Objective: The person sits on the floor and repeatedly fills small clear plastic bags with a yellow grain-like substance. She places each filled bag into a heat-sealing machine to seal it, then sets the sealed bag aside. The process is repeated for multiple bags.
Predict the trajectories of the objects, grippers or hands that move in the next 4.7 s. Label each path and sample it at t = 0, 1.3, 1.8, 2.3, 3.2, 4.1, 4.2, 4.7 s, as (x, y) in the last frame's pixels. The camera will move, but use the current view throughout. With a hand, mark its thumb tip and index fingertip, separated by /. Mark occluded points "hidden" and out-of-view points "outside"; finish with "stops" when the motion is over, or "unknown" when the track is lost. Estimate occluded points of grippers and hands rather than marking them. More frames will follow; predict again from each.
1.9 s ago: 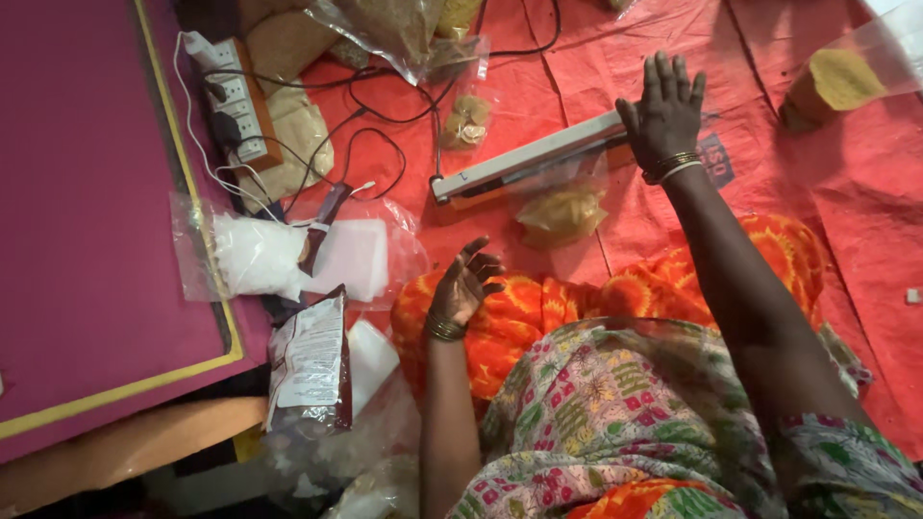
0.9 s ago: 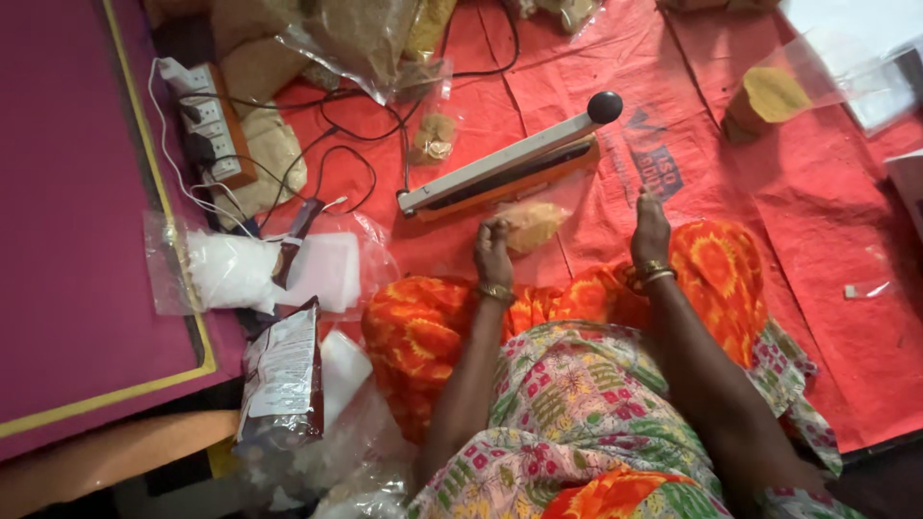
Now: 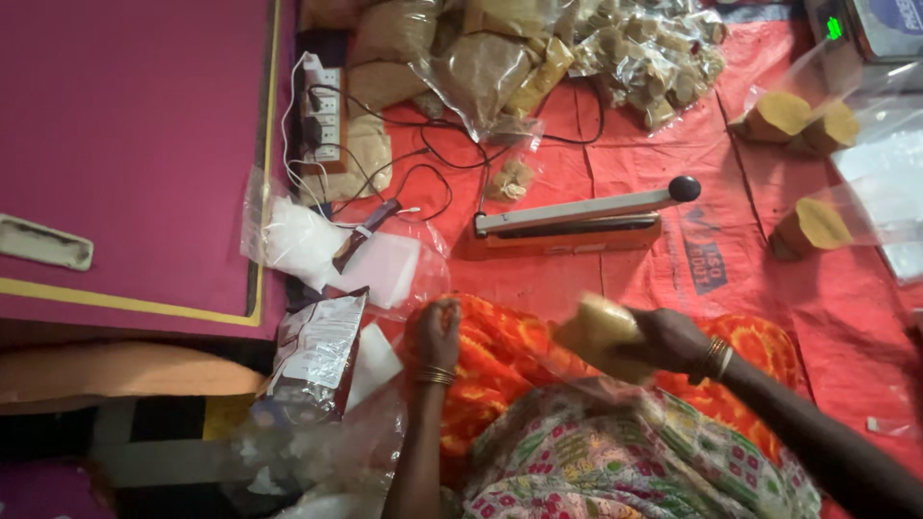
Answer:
clear bag of yellow grain: (810, 228) (810, 228) (739, 258) (671, 287) (583, 292) stops
left hand: (461, 306)/(459, 304) (476, 296)/(470, 299) (480, 292)/(476, 297) (472, 288)/(467, 295) (555, 302)/(551, 280) (541, 310)/(534, 296) (543, 306)/(536, 292) (565, 287)/(563, 274)
right hand: (619, 356)/(612, 329) (817, 294)/(815, 294) unknown

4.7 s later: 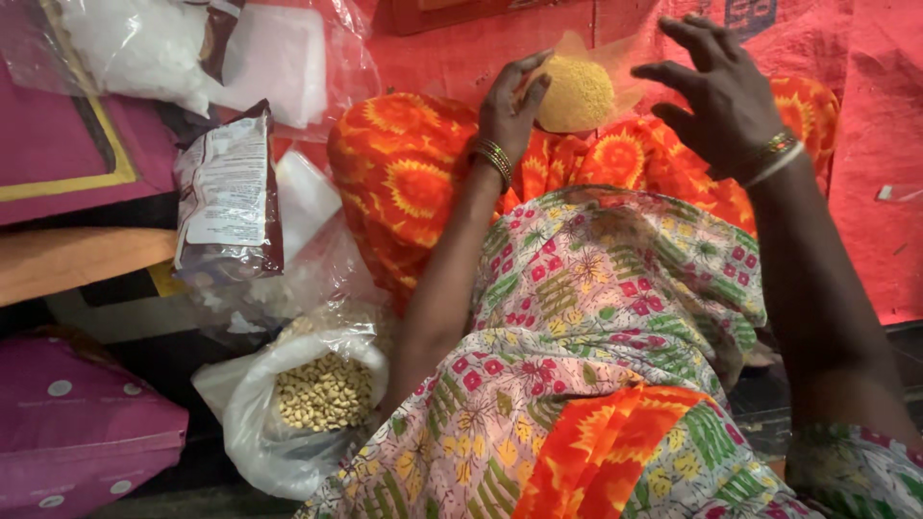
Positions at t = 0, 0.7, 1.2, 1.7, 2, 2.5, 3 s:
clear bag of yellow grain: (574, 91) (552, 103) (567, 104) (573, 94) stops
left hand: (547, 79)/(547, 55) (525, 75)/(531, 75) (518, 77)/(525, 79) (524, 86)/(528, 83) (527, 75)/(534, 80) (515, 49)/(524, 52) (523, 47)/(527, 60)
right hand: (653, 110)/(641, 69) (562, 114)/(561, 92) (698, 95)/(712, 82) (643, 94)/(636, 79) (660, 70)/(650, 73) (650, 41)/(640, 49) (652, 38)/(640, 48)

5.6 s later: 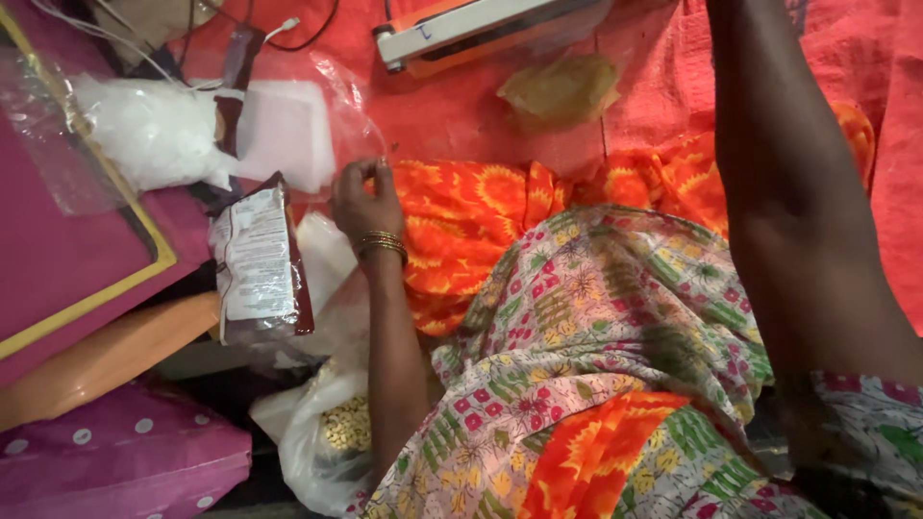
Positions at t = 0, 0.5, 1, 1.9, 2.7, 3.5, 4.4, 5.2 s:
orange and grey heat sealer with lever: hidden hidden (527, 8) (527, 8) (527, 8) (528, 26) outside outside
clear bag of yellow grain: (562, 89) (562, 89) (562, 89) (553, 90) (544, 93) (547, 98) (612, 280) (606, 242)
left hand: (381, 167)/(374, 169) (372, 164)/(366, 166) (374, 168)/(371, 175) (375, 160)/(372, 171) (426, 126)/(417, 122) (491, 65)/(496, 57) (502, 158)/(556, 146) (510, 203)/(564, 184)

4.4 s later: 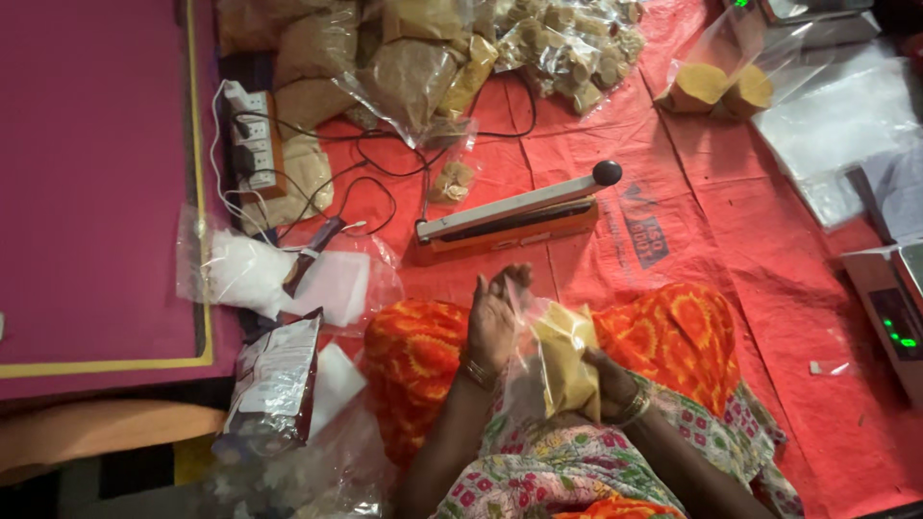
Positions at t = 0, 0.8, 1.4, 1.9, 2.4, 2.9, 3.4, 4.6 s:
clear bag of yellow grain: (694, 88) (694, 88) (694, 88) (694, 88) (694, 105) (657, 150) (541, 282) (528, 301)
left hand: (482, 279)/(514, 274) (485, 339)/(523, 327) (433, 305)/(469, 295) (407, 293)/(447, 287) (398, 297)/(436, 290) (400, 289)/(437, 278) (421, 296)/(439, 282) (500, 290)/(494, 287)
right hand: (585, 349)/(545, 344) (571, 353)/(561, 332) (528, 45)/outside (679, 185)/(685, 160) (693, 83)/(715, 74) (716, 147)/(704, 158) (588, 284)/(602, 289) (581, 313)/(583, 312)

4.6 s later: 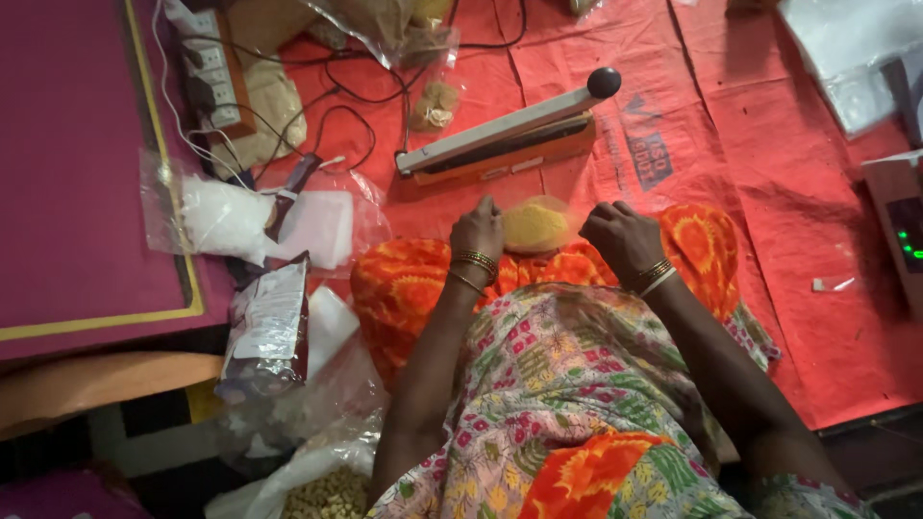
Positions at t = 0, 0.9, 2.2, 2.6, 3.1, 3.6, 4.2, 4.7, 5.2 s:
clear bag of yellow grain: (534, 225) (521, 225) (513, 233) (513, 231) (519, 229) (511, 227) (539, 216) (559, 227) (547, 231)
left hand: (500, 213)/(493, 211) (494, 234)/(491, 214) (489, 222)/(487, 218) (490, 222)/(488, 218) (492, 220)/(488, 218) (488, 221)/(485, 218) (492, 223)/(491, 219) (491, 229)/(490, 225) (489, 231)/(487, 227)
right hand: (588, 235)/(590, 234) (577, 243)/(582, 209) (535, 219)/(520, 188) (533, 201)/(533, 200) (583, 157)/(587, 150) (519, 264)/(512, 229) (525, 243)/(525, 243) (588, 201)/(589, 183) (564, 213)/(569, 179)

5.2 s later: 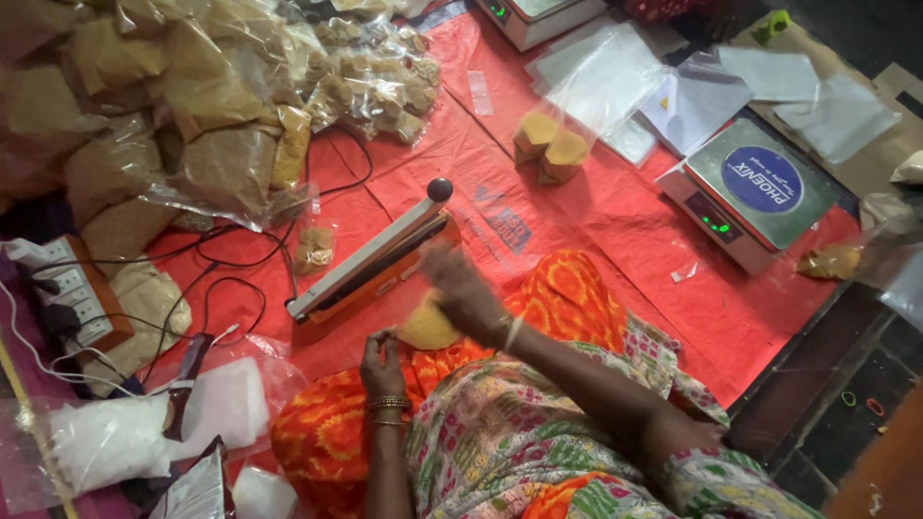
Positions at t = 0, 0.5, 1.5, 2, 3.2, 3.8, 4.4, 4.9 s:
orange and grey heat sealer with lever: (371, 257) (371, 257) (371, 257) (371, 257) (371, 257) (371, 257) (369, 289) (366, 282)
clear bag of yellow grain: (425, 324) (433, 320) (430, 340) (433, 342) (425, 341) (417, 335) (429, 330) (421, 326)
left hand: (390, 336)/(388, 333) (399, 335)/(396, 328) (374, 334)/(384, 335) (388, 355)/(400, 357) (367, 335)/(381, 344) (355, 327)/(368, 333) (363, 330)/(362, 328) (342, 357)/(340, 357)
right hand: (440, 298)/(430, 268) (466, 309)/(462, 295) (460, 288)/(456, 291) (464, 304)/(458, 310) (437, 278)/(436, 286) (442, 255)/(439, 263) (424, 216)/(422, 211) (413, 209)/(428, 215)

